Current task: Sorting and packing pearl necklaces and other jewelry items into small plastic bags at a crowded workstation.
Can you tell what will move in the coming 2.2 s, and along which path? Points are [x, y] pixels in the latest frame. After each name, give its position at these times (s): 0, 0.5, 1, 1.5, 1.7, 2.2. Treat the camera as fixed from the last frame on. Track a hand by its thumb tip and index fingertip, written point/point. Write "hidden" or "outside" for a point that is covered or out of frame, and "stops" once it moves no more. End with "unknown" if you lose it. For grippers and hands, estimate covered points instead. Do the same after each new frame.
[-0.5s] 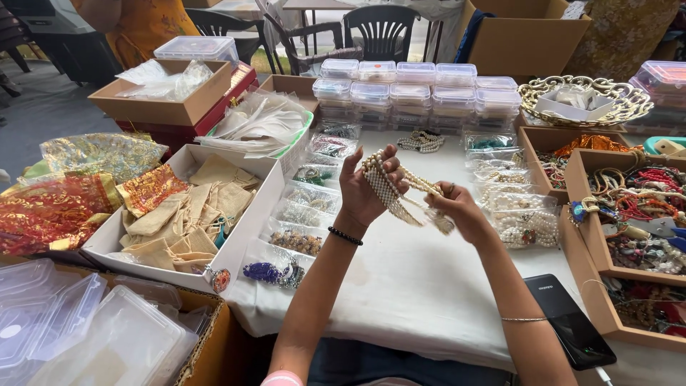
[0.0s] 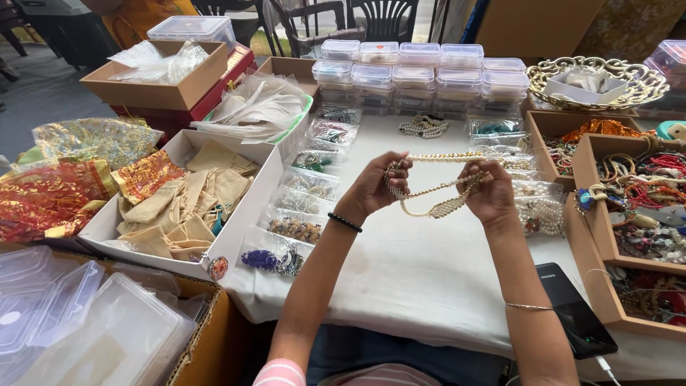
cream pearl necklace with woven band: [439, 191] [440, 170] [428, 187] [432, 193] [428, 195] [454, 179]
left hand: [399, 151]/[400, 162] [394, 158]/[397, 154] [388, 182]/[376, 184] [417, 178]/[422, 165] [415, 174]/[418, 156] [349, 129]/[348, 107]
right hand: [479, 162]/[482, 165] [473, 165]/[486, 148] [467, 179]/[473, 162] [418, 188]/[421, 175] [429, 182]/[430, 173] [530, 136]/[531, 118]

